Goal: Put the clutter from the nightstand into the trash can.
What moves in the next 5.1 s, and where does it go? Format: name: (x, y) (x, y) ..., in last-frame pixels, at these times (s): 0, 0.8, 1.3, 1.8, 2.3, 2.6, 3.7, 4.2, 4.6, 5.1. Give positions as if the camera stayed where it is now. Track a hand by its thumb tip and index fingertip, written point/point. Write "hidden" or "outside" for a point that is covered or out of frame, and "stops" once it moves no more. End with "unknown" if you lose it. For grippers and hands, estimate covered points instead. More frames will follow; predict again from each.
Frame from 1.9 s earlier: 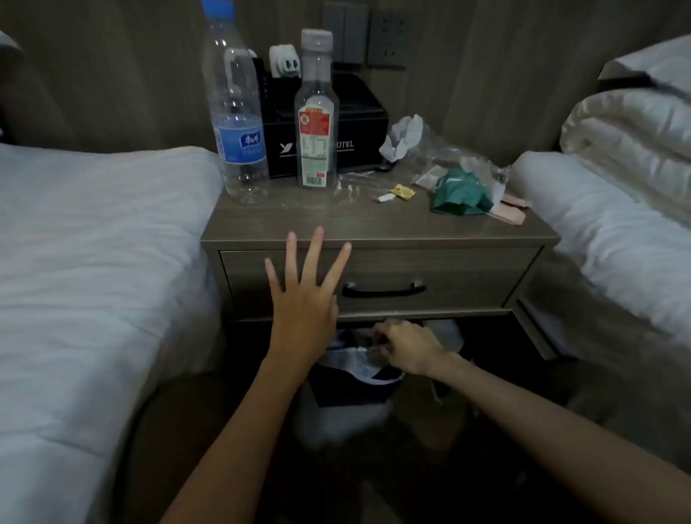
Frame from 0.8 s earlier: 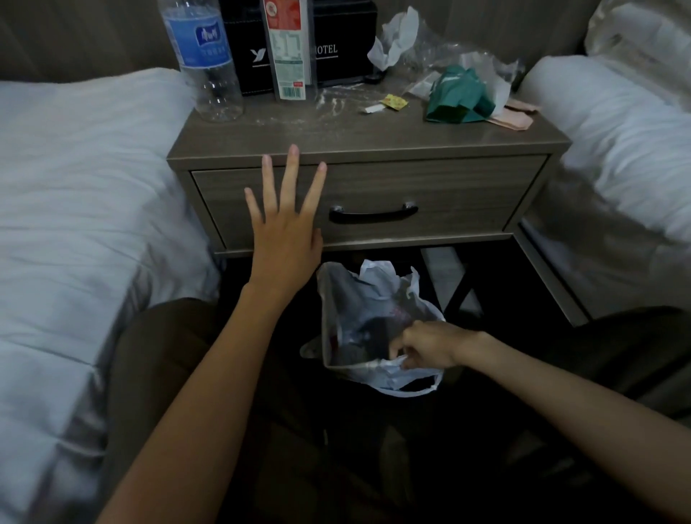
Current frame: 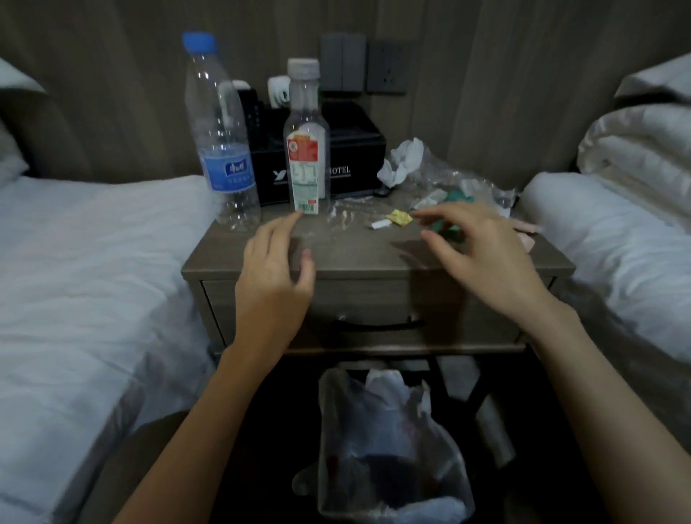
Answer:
crumpled green wrapper: (453, 205) (461, 203) (483, 177) (467, 298) (421, 400) (392, 457) hidden hidden hidden hidden
small yellow packet: (399, 217) (399, 217) (410, 202) (390, 294) (379, 409) hidden hidden hidden hidden hidden
clear bottle with red label and white cap: (307, 144) (307, 144) (307, 144) (307, 144) (307, 144) (307, 144) (307, 144) (321, 131) (333, 164) (370, 303)
small white paper strip: (380, 224) (380, 224) (380, 224) (380, 224) (380, 224) (380, 224) (380, 224) (376, 230) (409, 222) (437, 294)
left hand: (304, 251)/(298, 210) (410, 222)/(396, 190) (413, 211)/(410, 186) (393, 313)/(393, 285) (384, 426)/(385, 400) (370, 397)/(374, 373) (337, 175)/(269, 132) (342, 159)/(301, 111) (344, 204)/(305, 135) (385, 352)/(360, 283)
right hand: (425, 233)/(415, 215) (450, 219)/(456, 184) (479, 195)/(488, 160) (481, 321)/(460, 272) (427, 418)/(405, 378) (409, 402)/(392, 369) (391, 219)/(379, 202) (387, 223)/(375, 212) (417, 223)/(410, 206) (437, 296)/(434, 277)

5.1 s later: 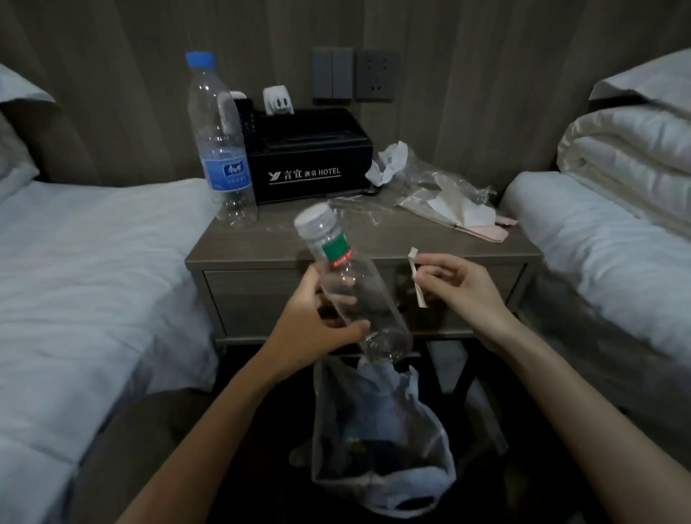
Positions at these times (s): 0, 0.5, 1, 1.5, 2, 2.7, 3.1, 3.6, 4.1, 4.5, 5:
clear bottle with red label and white cap: (356, 286) (364, 403) (374, 434) (374, 434) (374, 434) hidden hidden hidden hidden hidden hidden
small white paper strip: (417, 278) (406, 382) hidden hidden hidden hidden hidden hidden hidden hidden hidden
crinkled clear plastic wrap: (432, 179) (432, 179) (432, 179) (432, 179) (432, 179) (432, 179) (445, 176) (445, 90) (415, 155) (381, 257) (362, 384)
flat white tissue: (460, 206) (460, 206) (460, 206) (460, 206) (460, 206) (444, 202) (464, 191) (488, 170) (473, 196) (446, 285) (421, 378)
left hand: (368, 327)/(345, 266) (365, 426)/(364, 381) (340, 406)/(327, 376) (342, 384)/(339, 360) (373, 274)/(377, 246) (415, 191)/(434, 152) (417, 161)/(441, 151) (399, 88)/(436, 63) (366, 165)/(408, 122) (363, 246)/(378, 230) (371, 397)/(358, 371)
right hand: (415, 279)/(412, 262) (412, 378)/(399, 375) (382, 381)/(374, 370) (419, 288)/(412, 268) (471, 223)/(475, 192) (466, 208)/(459, 204) (493, 198)/(481, 193) (518, 176)/(504, 167) (504, 198)/(491, 182) (481, 267)/(457, 254) (415, 351)/(412, 336)

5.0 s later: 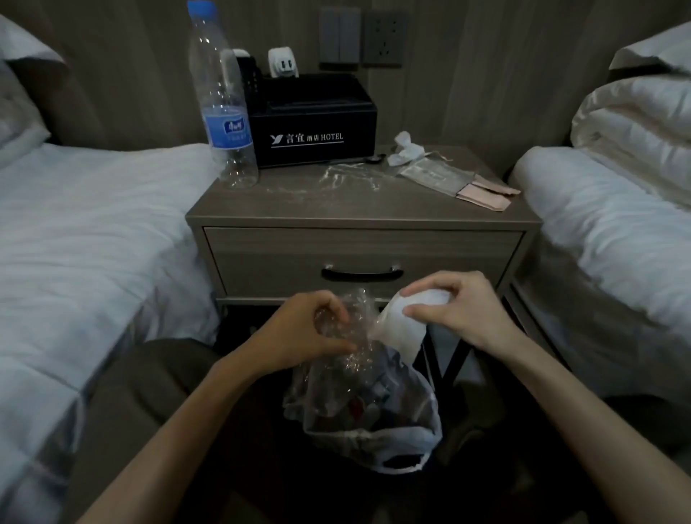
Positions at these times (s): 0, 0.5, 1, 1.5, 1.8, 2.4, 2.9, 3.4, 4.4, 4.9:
crinkled clear plastic wrap: (351, 335) (366, 387) (349, 401) hidden hidden hidden hidden hidden hidden hidden
flat white tissue: (404, 324) (393, 360) (387, 390) stops
crumpled white tissue: (405, 149) (405, 149) (405, 149) (405, 149) (405, 149) (405, 149) (410, 144) (413, 141) (342, 218) (348, 307)
clear and pink plastic pouch: (457, 184) (457, 184) (457, 184) (457, 184) (457, 184) (457, 184) (450, 170) (453, 162) (395, 258) (384, 338)
left hand: (360, 349)/(347, 324) (354, 388)/(355, 373) (339, 382)/(331, 338) (353, 310)/(358, 283) (374, 230)/(382, 206) (410, 150)/(410, 123) (404, 157)/(412, 154) (406, 151)/(413, 126) (332, 228)/(341, 208) (345, 335)/(357, 325)
right hand: (405, 308)/(403, 293) (395, 354)/(380, 343) (372, 370)/(363, 371) (406, 288)/(391, 281) (456, 220)/(449, 205) (441, 190)/(458, 166) (437, 187)/(448, 162) (454, 179)/(454, 165) (407, 271)/(398, 248) (386, 343)/(372, 325)

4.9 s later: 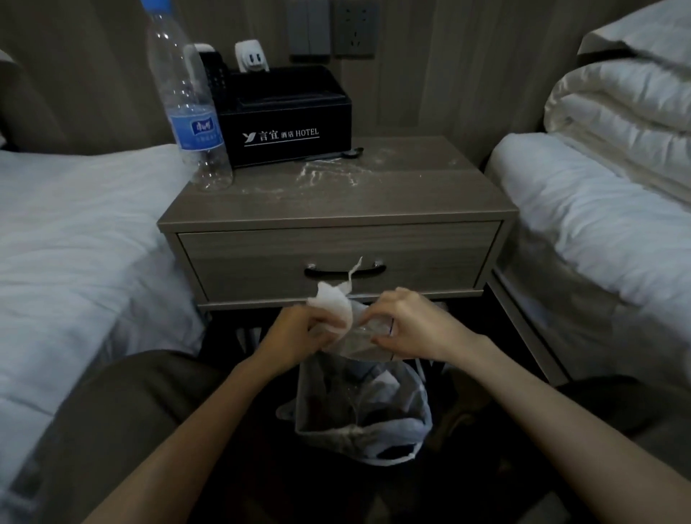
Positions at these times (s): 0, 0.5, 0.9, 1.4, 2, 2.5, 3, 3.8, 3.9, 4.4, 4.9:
clear and pink plastic pouch: (369, 335) (387, 377) (369, 393) (355, 391) (351, 390) (368, 384) stops
water bottle with blue cap and label: (188, 99) (188, 99) (188, 99) (188, 99) (188, 99) (188, 99) (188, 99) (188, 99) (186, 95) (197, 86) (196, 86)
black plastic spoon: (344, 154) (344, 154) (344, 154) (344, 154) (344, 154) (344, 154) (344, 154) (344, 154) (344, 154) (316, 158) (324, 161)
left hand: (331, 335)/(342, 323) (325, 372)/(325, 346) (317, 377)/(307, 336) (307, 370)/(301, 337) (306, 371)/(302, 333) (307, 321)/(305, 292) (272, 216)/(240, 175) (235, 155)/(153, 96) (231, 155)/(150, 97) (239, 152)/(174, 91) (259, 170)/(182, 102)
right hand: (372, 339)/(357, 322) (373, 362)/(361, 351) (346, 398)/(336, 370) (352, 409)/(335, 391) (346, 409)/(339, 388) (350, 352)/(335, 342) (340, 223)/(326, 215) (327, 160)/(314, 148) (331, 160)/(318, 149) (327, 150)/(321, 148) (317, 156)/(308, 142)

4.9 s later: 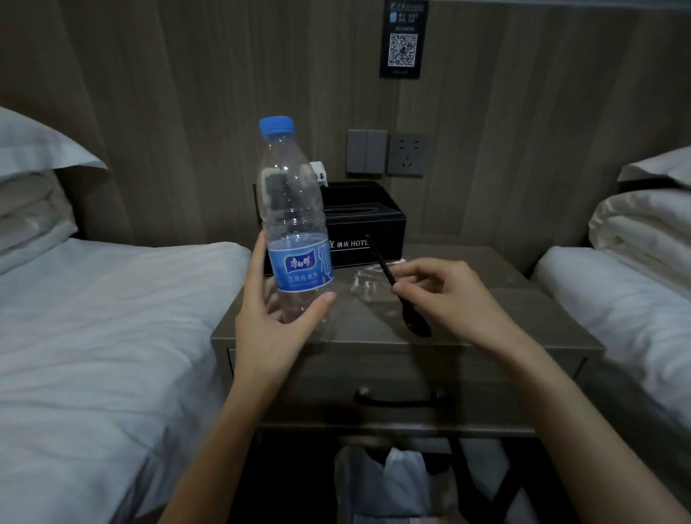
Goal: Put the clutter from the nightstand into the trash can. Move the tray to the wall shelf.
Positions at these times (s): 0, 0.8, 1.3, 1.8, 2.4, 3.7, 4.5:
trash can with white bag liner: (396, 486) (396, 486) (396, 486) outside outside outside hidden
water bottle with blue cap and label: (296, 230) (431, 462) outside outside outside outside hidden
black plastic spoon: (399, 292) (458, 472) (447, 511) outside outside hidden hidden
left hand: (335, 301)/(268, 231) outside/(398, 430) outside/(369, 462) outside/(346, 481) (348, 491)/(345, 456) (312, 269)/(311, 218) (287, 236)/(280, 215)
right hand: (392, 285)/(385, 272) (450, 454)/(455, 450) (447, 493)/(435, 477) outside/(460, 503) (466, 503)/(456, 470) (466, 283)/(446, 241) (344, 240)/(339, 200)

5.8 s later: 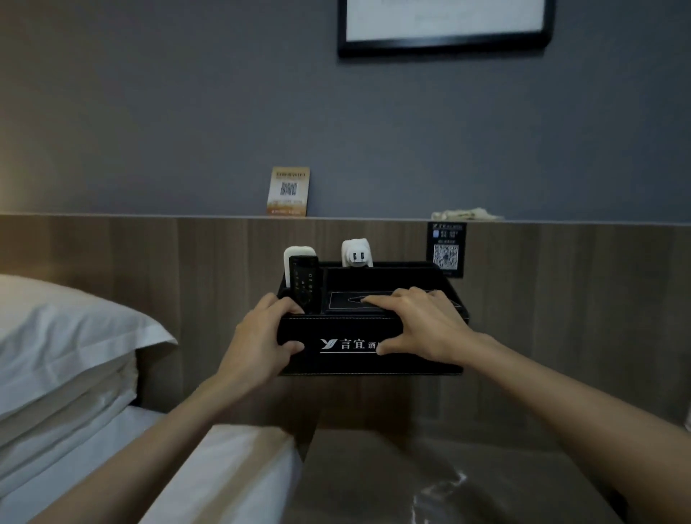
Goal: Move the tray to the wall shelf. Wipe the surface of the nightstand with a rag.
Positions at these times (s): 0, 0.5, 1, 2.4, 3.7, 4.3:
black hotel organizer tray with remotes: (373, 319) (373, 208) (371, 186) stops
cream polka-dot rag: (465, 215) (465, 215) hidden (465, 213) (476, 328) (552, 506)
left hand: (303, 345)/(303, 319) (308, 225)/(307, 201) (313, 198)/(314, 174) (374, 217)/(380, 186) (449, 326)/(432, 267) (488, 467)/(482, 438)
right hand: (373, 346)/(362, 287) (372, 226)/(362, 173) (369, 198)/(362, 154) (443, 212)/(444, 202) (479, 287)/(474, 286) (566, 482)/(556, 460)

